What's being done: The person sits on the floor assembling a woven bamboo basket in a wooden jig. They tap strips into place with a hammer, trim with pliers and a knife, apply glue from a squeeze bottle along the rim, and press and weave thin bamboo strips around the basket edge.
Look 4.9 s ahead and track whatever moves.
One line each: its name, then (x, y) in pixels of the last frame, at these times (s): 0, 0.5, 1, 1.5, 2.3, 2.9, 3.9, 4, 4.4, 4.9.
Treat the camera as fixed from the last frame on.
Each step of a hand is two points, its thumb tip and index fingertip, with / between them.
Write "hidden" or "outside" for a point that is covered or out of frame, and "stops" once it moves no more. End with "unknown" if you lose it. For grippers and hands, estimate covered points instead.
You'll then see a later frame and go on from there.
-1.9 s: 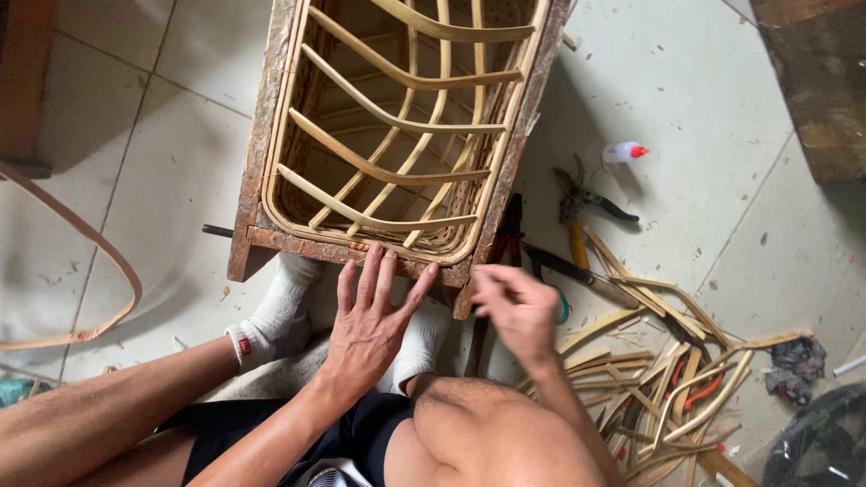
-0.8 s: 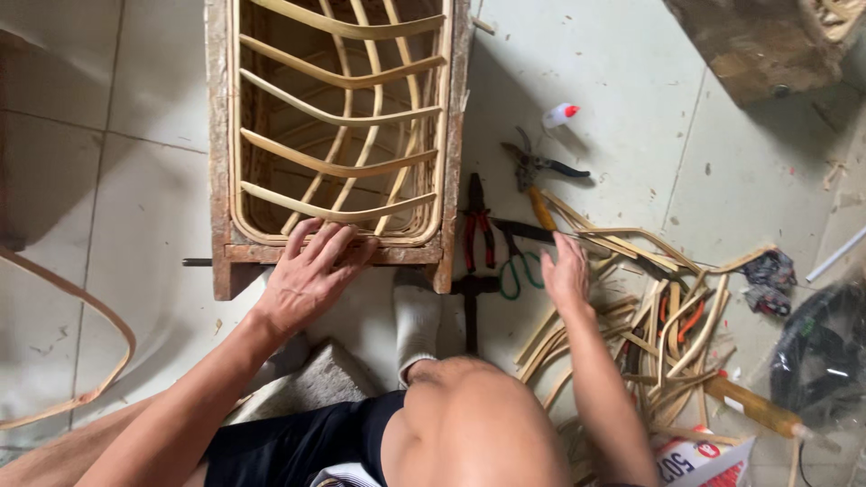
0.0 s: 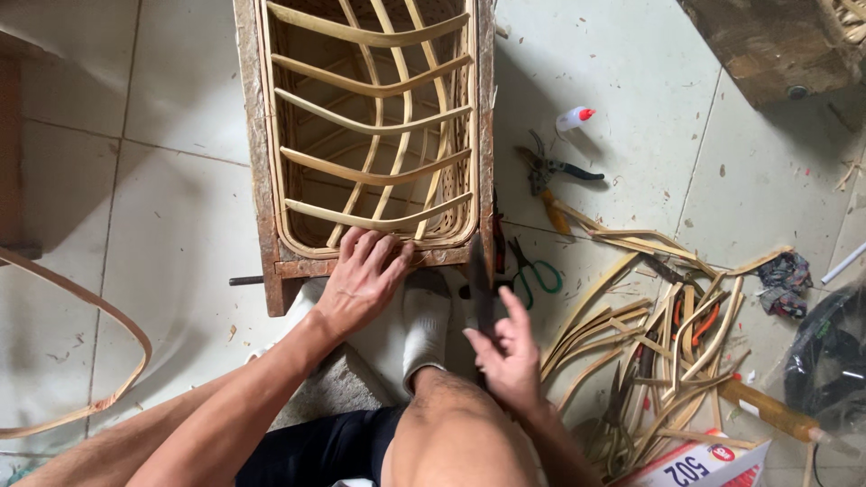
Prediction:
dark-bladed knife: (482, 304) (434, 302) (429, 297) (430, 299) (447, 277) (560, 324) (425, 289) (444, 284) (595, 292) (572, 280)
left hand: (396, 271)/(410, 241) (385, 278)/(412, 241) (386, 282)/(409, 243) (384, 278)/(409, 241) (383, 282)/(407, 243) (373, 284)/(385, 251) (379, 265)/(389, 280) (367, 268)/(380, 282) (276, 248)/(261, 228) (285, 244)/(271, 223)
right hand: (473, 337)/(506, 292) (430, 329)/(439, 294) (427, 326)/(434, 295) (426, 324)/(434, 293) (440, 306)/(452, 276) (545, 322)/(564, 295) (431, 305)/(419, 297) (450, 307)/(440, 302) (581, 301)/(602, 283) (472, 293)/(507, 252)

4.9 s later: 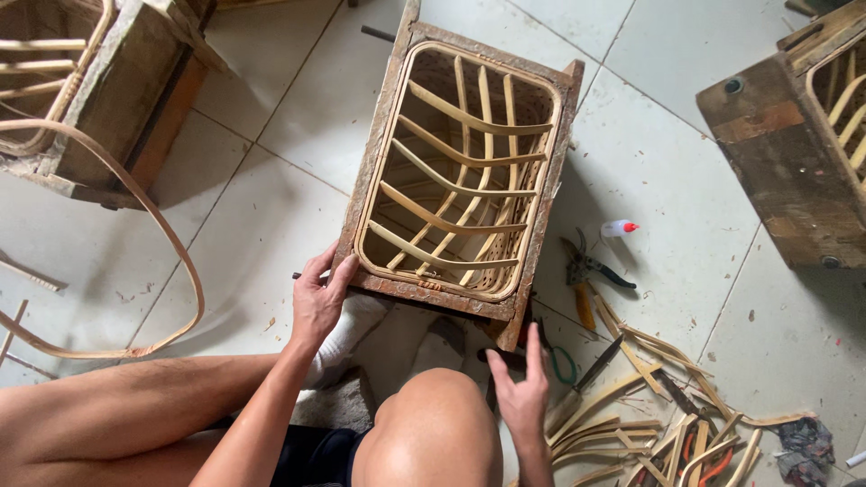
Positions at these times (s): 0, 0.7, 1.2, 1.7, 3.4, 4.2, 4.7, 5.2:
dark wooden jig with densely braced basket: (460, 176) (459, 174) (470, 175) (484, 177) (486, 209) (486, 209) (430, 210) (384, 219)
bent bamboo rim hoop: (84, 243) (84, 243) (23, 244) outside hidden hidden hidden outside
pale wooden jig with basket: (84, 84) (84, 84) (84, 84) (84, 84) (129, 17) outside outside outside
left hand: (352, 258)/(344, 238) (174, 410)/(118, 404) (190, 258)/(189, 254) (24, 368)/outside (84, 61)/(29, 35) outside (401, 82)/(383, 57) (232, 190)/(204, 194)
right hand: (494, 353)/(535, 325) (498, 333)/(518, 322) (507, 331)/(524, 321) (510, 335)/(525, 325) outside (543, 319)/(573, 309) (451, 345)/(469, 342) (465, 269)/(487, 262)

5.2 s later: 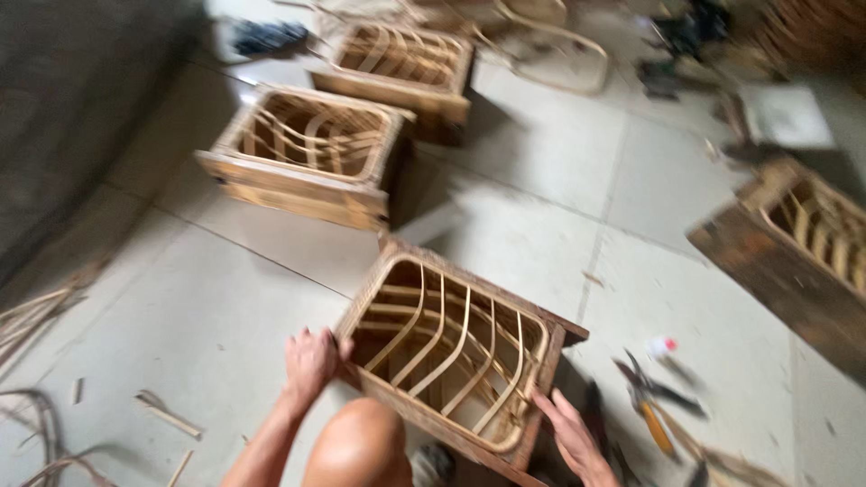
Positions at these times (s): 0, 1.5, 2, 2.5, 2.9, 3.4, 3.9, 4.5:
dark wooden jig with densely braced basket: (453, 358) (325, 331) stops
wooden jig with perforated woven basket: (805, 257) (823, 243) (781, 249) (589, 269) (542, 302) (529, 317) (540, 328) (545, 327)
dark metal hammer: hidden hidden hidden outside outside outside outside (630, 450)
right hand: (536, 394)/(552, 390) (737, 207)/(782, 216) (699, 249)/(721, 264) (541, 339)/(560, 334) (608, 456)/(621, 442) outside outside (634, 481)/(634, 464)

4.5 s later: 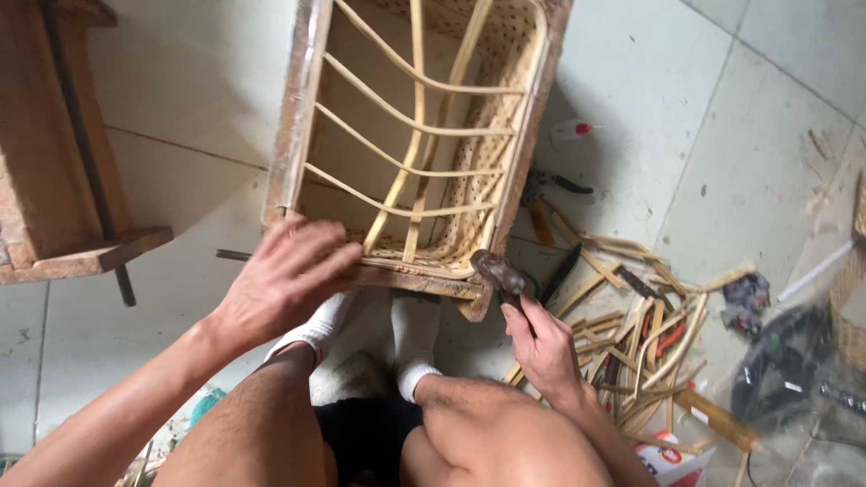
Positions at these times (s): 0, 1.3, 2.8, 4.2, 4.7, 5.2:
wooden jig with perforated woven basket: (413, 129) (426, 113) (410, 117) (414, 106) (414, 115) (419, 124)
dark metal hammer: (506, 284) (309, 152) outside (575, 78) (528, 223) (485, 308)
left hand: (322, 274)/(347, 237) (231, 207)/(280, 198) (298, 178)/(283, 145) (338, 275)/(334, 237) (343, 273)/(339, 236) (311, 234)/(284, 189)
right hand: (505, 314)/(509, 295) (337, 180)/(317, 130) outside (568, 100)/(561, 84) (537, 242)/(538, 217) (484, 326)/(491, 304)

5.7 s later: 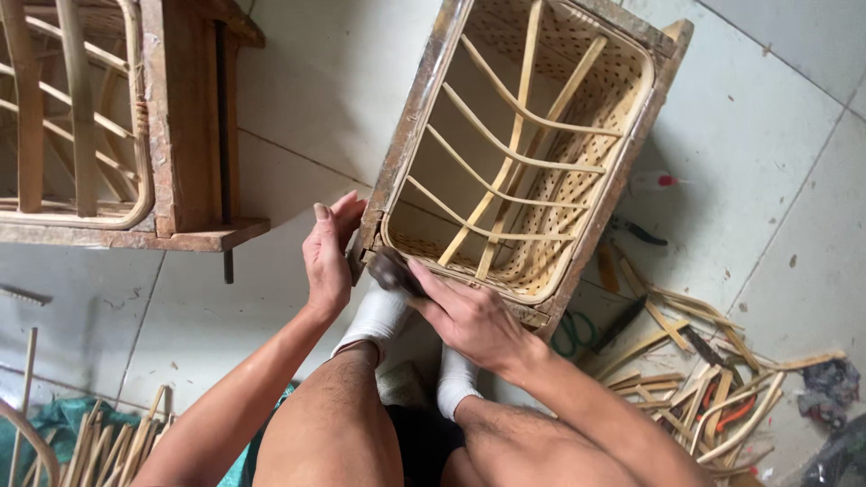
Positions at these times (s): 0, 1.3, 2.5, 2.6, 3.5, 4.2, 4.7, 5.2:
wooden jig with perforated woven basket: (521, 156) (518, 154) (518, 154) (518, 154) (518, 154) (523, 154) (508, 143) (508, 143)
dark metal hammer: (401, 276) (523, 377) stops
red and black pliers: hidden (549, 311) (576, 298) (573, 297) (565, 300) (514, 277) (595, 131) (578, 84)
left hand: (319, 214)/(354, 198) (491, 291)/(495, 282) (487, 288)/(495, 291) (472, 274)/(486, 273) (437, 277)/(431, 276) (389, 246)/(374, 201) (428, 57)/(420, 43) outside
right hand: (422, 305)/(418, 259) (543, 322)/(560, 301) (643, 339)/(591, 286) (638, 333)/(585, 283) (626, 331)/(595, 296) (562, 291)/(541, 273) (605, 190)/(571, 166) (580, 114)/(547, 111)

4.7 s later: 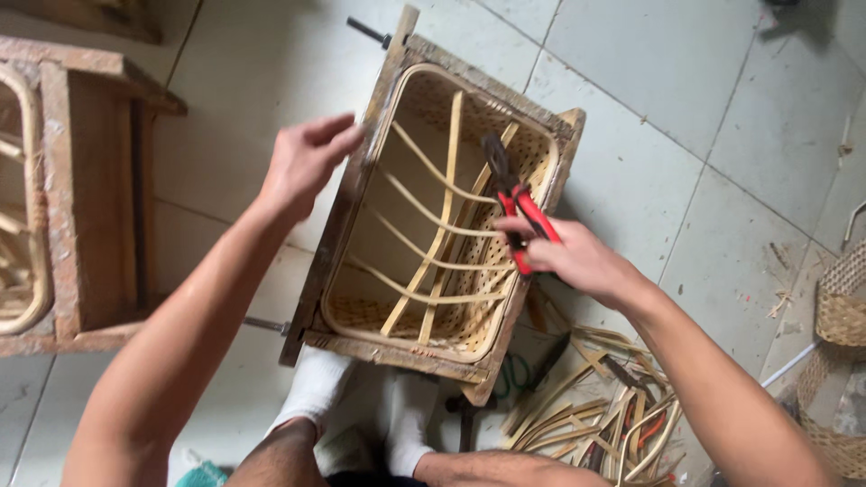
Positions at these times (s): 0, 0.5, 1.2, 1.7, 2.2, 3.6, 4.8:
wooden jig with perforated woven basket: (436, 216) (436, 216) (436, 216) (436, 216) (436, 216) (449, 210) (452, 209)
red and black pliers: (514, 203) (496, 163) (487, 162) (491, 161) (453, 143) (436, 147) (389, 310)
left hand: (359, 137)/(351, 119) (408, 82)/(393, 56) (427, 72)/(452, 51) (433, 77)/(447, 62) (397, 80)/outside (359, 179)/(353, 145) (328, 301)/(318, 254)
right hand: (526, 256)/(496, 232) (500, 191)/(472, 183) (479, 180)/(456, 177) (487, 187)/(465, 189) (449, 166)/(427, 166) (467, 192)/(476, 201) (408, 349)/(423, 346)

